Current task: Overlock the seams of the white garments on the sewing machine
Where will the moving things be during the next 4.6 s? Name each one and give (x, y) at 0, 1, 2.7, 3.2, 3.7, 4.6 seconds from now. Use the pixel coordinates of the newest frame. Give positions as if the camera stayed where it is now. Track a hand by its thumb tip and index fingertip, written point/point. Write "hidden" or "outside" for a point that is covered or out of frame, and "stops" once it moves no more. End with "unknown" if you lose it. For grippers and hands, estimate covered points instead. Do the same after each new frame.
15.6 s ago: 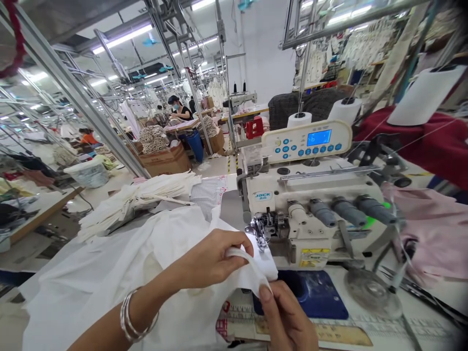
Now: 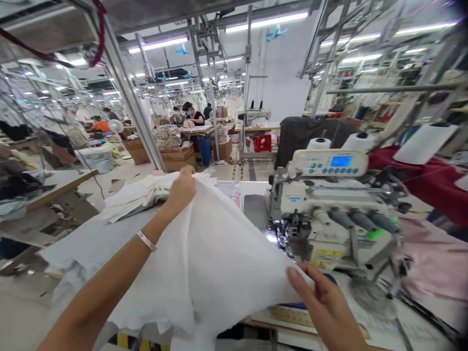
large white fabric panel: (208, 258) (198, 268) stops
white fabric panel: hidden outside outside (214, 303) (170, 294) (160, 246)
left hand: (194, 182)/(198, 178) outside outside (131, 229)/(129, 237) unknown
right hand: (288, 275)/(286, 285) outside unknown

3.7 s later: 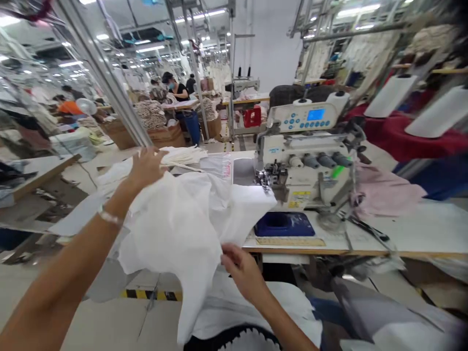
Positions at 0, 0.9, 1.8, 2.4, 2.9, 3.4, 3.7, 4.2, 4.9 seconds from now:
large white fabric panel: (235, 213) (235, 213) (235, 213) (235, 213) (208, 172) (206, 174) (204, 174) (204, 176) (208, 175)
white fabric panel: (175, 234) (161, 203) stops
white fabric panel: (245, 307) (383, 281) (214, 236) (238, 205) (239, 210) (237, 214) (236, 214) (236, 217) (230, 209)
right hand: (227, 258)/(221, 255) outside (252, 242)/(257, 242) (265, 206)/(259, 214) (269, 206)/(266, 210) (258, 215)/(255, 224) (257, 212)/(256, 222) (256, 214)/(256, 228) (267, 212)/(266, 218)

